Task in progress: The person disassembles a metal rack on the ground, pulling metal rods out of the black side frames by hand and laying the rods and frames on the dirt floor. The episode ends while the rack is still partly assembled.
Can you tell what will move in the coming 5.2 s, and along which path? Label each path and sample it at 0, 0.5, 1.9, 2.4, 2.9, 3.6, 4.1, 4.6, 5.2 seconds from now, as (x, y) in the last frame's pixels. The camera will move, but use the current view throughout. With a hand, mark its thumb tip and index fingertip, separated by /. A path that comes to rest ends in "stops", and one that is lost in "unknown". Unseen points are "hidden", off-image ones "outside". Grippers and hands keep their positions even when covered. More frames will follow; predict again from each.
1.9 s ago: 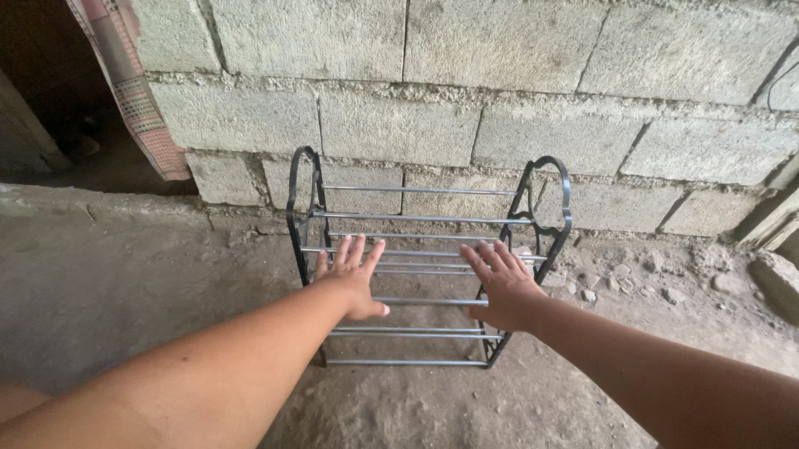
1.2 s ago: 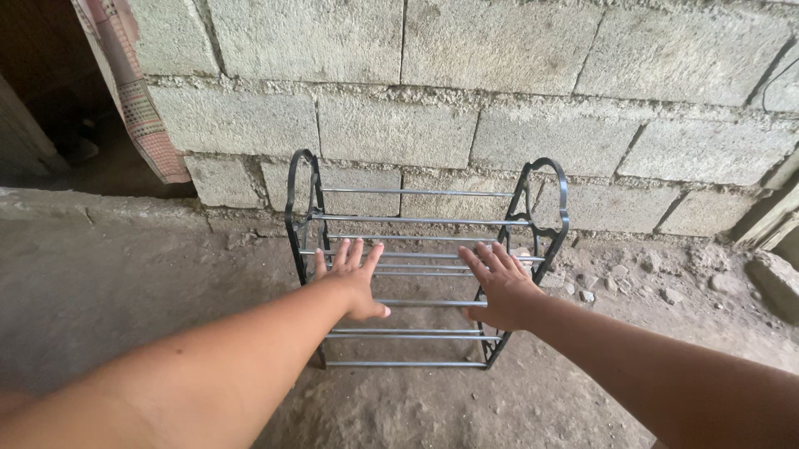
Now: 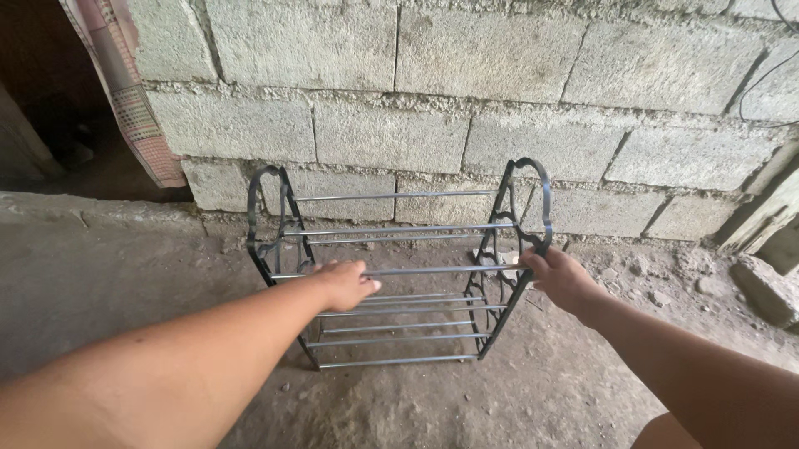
black shoe rack with metal rods: (397, 277) (379, 270) (376, 271) (376, 270) (374, 273) (379, 273) (379, 273) (352, 269) (379, 283)
silver metal rod: (399, 272) (379, 277) (378, 280) (382, 264) (368, 273) (373, 278) (378, 243) (400, 269) (394, 275)
left hand: (377, 284)/(359, 278) (422, 271)/(417, 273) (419, 284)/(412, 287) (267, 217)/(228, 211) (256, 245)/(246, 246) (259, 247)/(252, 249) (260, 243)/(248, 252) (210, 241)/(205, 255) (253, 248)/(243, 251)
right hand: (526, 254)/(521, 261) (517, 243)/(527, 251) (501, 277)/(497, 286) (474, 266)/(484, 288) (443, 287)/(449, 293) (452, 293)/(465, 304) (459, 239)/(473, 246) (468, 285)/(480, 297) (461, 291)/(467, 291)

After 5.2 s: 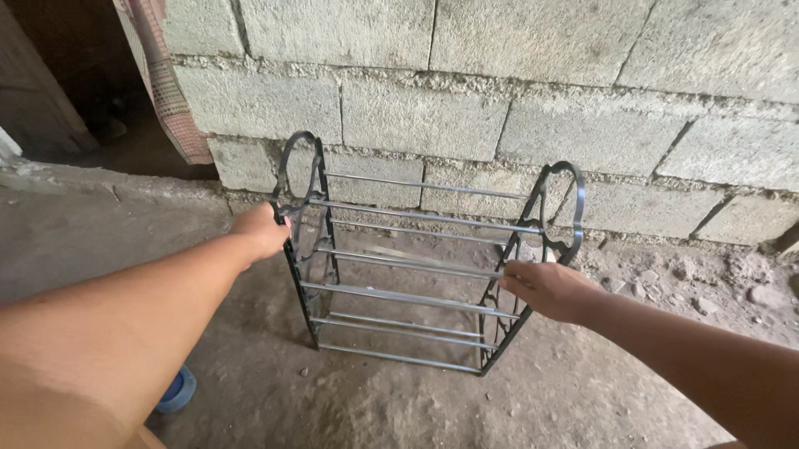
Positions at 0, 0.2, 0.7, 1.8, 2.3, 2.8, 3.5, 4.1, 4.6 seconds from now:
black shoe rack with metal rods: (415, 268) (425, 270) (433, 273) stops
silver metal rod: (431, 261) (448, 244) (473, 210) (483, 215) (486, 216) (492, 218) (482, 215) (531, 262) (494, 217)
silver metal rod: (422, 216) (422, 216) (422, 216) (443, 229) (439, 232) (438, 237) (433, 230) (439, 238) (439, 237)
left hand: (289, 224)/(279, 227) (299, 233)/(296, 236) (310, 234)/(307, 238) (331, 230)/(322, 234) (309, 224)/(301, 241) (312, 218)/(302, 235) (309, 208)/(301, 241) (297, 212)/(291, 239) (311, 230)/(305, 237)
right hand: (502, 282)/(509, 283) (503, 272)/(513, 274) (508, 232)/(498, 213) (503, 238)/(508, 230) (492, 242)/(503, 248) (496, 245)/(504, 255) (489, 244)/(500, 252) (509, 264)/(520, 268) (503, 249)/(513, 253)

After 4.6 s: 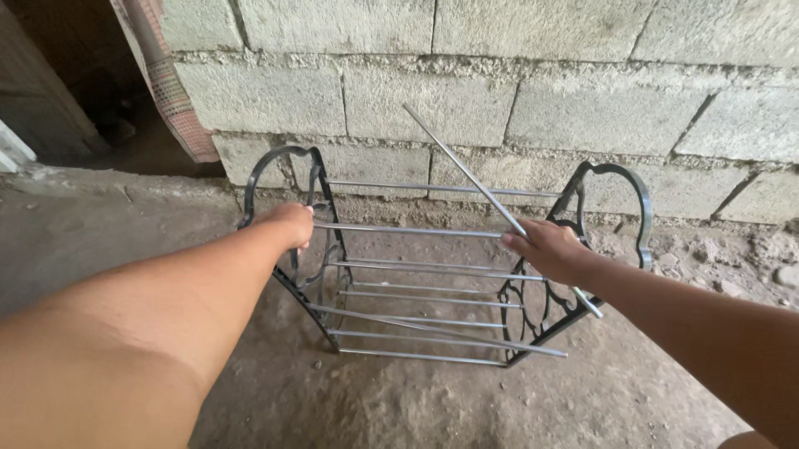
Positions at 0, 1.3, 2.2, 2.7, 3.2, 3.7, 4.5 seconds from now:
black shoe rack with metal rods: (434, 271) (437, 277) (437, 274) (438, 274) (456, 245) (481, 252) (479, 262)
silver metal rod: (497, 206) (559, 197) (561, 189) (560, 194) (609, 184) (471, 146) (451, 175)
silver metal rod: (437, 232) (433, 240) (434, 151) (303, 92) (342, 91) (363, 125) (351, 160)
silver metal rod: (442, 188) (442, 188) (442, 188) (442, 188) (442, 188) (495, 184) (498, 206)
left hand: (310, 225)/(304, 233) (417, 251)/(390, 265) (414, 174)/(392, 191) (309, 150)/(299, 133) (334, 146)/(329, 134) (360, 166)/(354, 158) (356, 192)/(355, 199)
right hand: (507, 239)/(518, 242) (578, 243)/(581, 230) (572, 229)/(580, 222) (576, 241)/(584, 223) (615, 236)/(623, 227) (483, 171)/(487, 165) (465, 201)/(478, 214)

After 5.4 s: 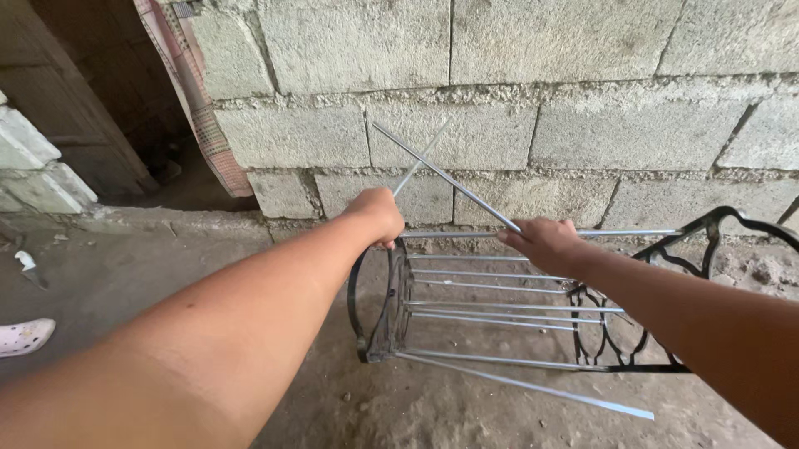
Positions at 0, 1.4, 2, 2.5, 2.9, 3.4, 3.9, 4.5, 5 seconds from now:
black shoe rack with metal rods: (512, 299) (515, 307) (515, 314) (517, 303) (508, 312) (509, 308) (509, 307) (507, 288) (514, 330)
silver metal rod: (481, 203) (460, 222) (459, 217) (460, 211) (451, 220) (456, 217) (457, 220) (446, 175) (500, 180)
silver metal rod: (399, 187) (395, 198) (382, 194) (382, 191) (364, 197) (374, 192) (368, 193) (382, 214) (449, 197)
silver metal rod: (537, 233) (537, 242) (533, 248) (532, 238) (525, 249) (530, 241) (532, 241) (531, 225) (595, 294)
left hand: (387, 225)/(384, 228) (383, 234)/(381, 241) (387, 229)/(378, 229) (383, 230)/(370, 225) (381, 232)/(367, 229) (376, 232)/(367, 225) (396, 223)/(380, 233) (402, 201)/(403, 209) (492, 204)/(487, 217)
right hand: (498, 240)/(508, 246) (464, 241)/(484, 250) (463, 244)/(477, 248) (461, 243)/(488, 256) (460, 246)/(476, 248) (460, 243)/(477, 253) (463, 240)/(479, 255) (479, 220)/(491, 231) (489, 205)/(487, 234)

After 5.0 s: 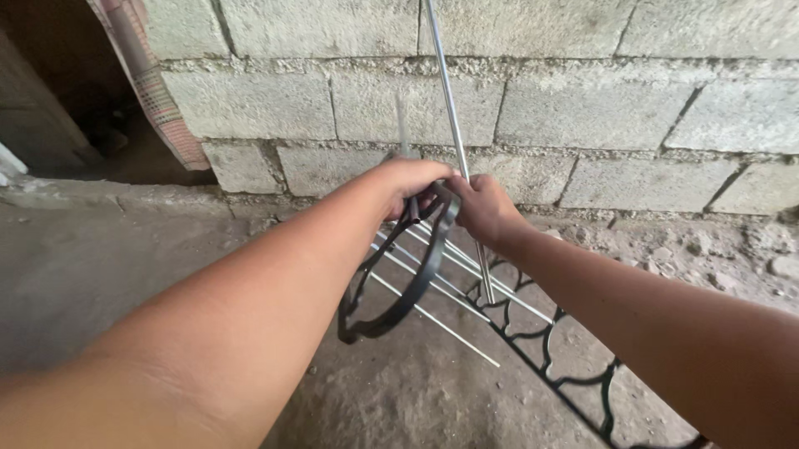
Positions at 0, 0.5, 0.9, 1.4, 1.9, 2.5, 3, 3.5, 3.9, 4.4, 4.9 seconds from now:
black shoe rack with metal rods: (474, 293) (482, 268) (484, 257) (493, 275) (429, 228) (399, 236) (400, 235) (399, 236) (424, 226) (428, 251) (440, 244)
silver metal rod: (456, 135) (437, 119) (424, 106) (466, 111) (468, 210) (516, 365) (479, 340) stops
silver metal rod: (406, 156) (388, 167) (370, 166) (443, 111) (451, 205) (511, 368) (473, 330) stops
silver metal rod: (549, 256) (536, 204) (531, 194) (389, 166) (389, 166) (389, 166) (389, 166) (389, 166) (404, 164) (409, 165) (418, 168)
left hand: (454, 171)/(449, 184) (428, 177)/(421, 189) (419, 170)/(412, 179) (439, 125)/(427, 155) (332, 119)/(335, 150) (282, 170)/(283, 184) (281, 173)/(284, 190) (281, 176)/(288, 164) (347, 176)/(335, 155) (442, 151)/(437, 158) (445, 135)/(443, 144)
right hand: (449, 171)/(449, 201) (446, 178)/(458, 198) (440, 174)/(442, 186) (449, 84)/(438, 98) (510, 266)/(505, 270) (536, 372)/(537, 376) (538, 320)/(540, 326) (562, 124)/(545, 143) (576, 107)/(579, 141) (540, 124)/(561, 127) (524, 73)/(540, 57)

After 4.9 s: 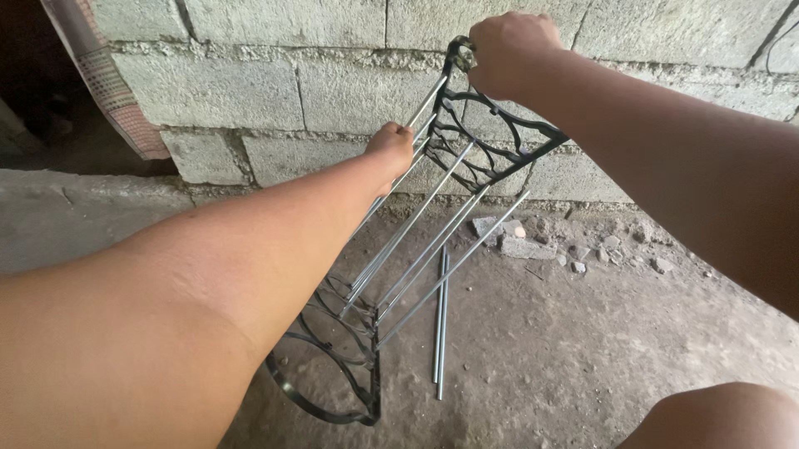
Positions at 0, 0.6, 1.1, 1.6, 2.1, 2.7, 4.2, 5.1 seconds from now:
black shoe rack with metal rods: (406, 237) (413, 247) (412, 249) (419, 247) (421, 248) (418, 251) (398, 227) (413, 228)
silver metal rod: (385, 162) (399, 178) (414, 192) (423, 203) (423, 204) (436, 226) (404, 228) (446, 105)
left hand: (410, 130)/(408, 139) (424, 144)/(421, 150) (445, 112)/(439, 127) (450, 114)/(447, 127) (449, 113)/(446, 127) (461, 112)/(464, 139) (412, 236)/(416, 262) (406, 355)/(403, 345)
right hand: (483, 72)/(498, 57) (484, 78)/(493, 96) (492, 104)/(503, 97) (465, 74)/(487, 83) (461, 81)/(487, 87) (440, 109)/(482, 112) (407, 155)/(440, 165) (434, 80)/(443, 121)

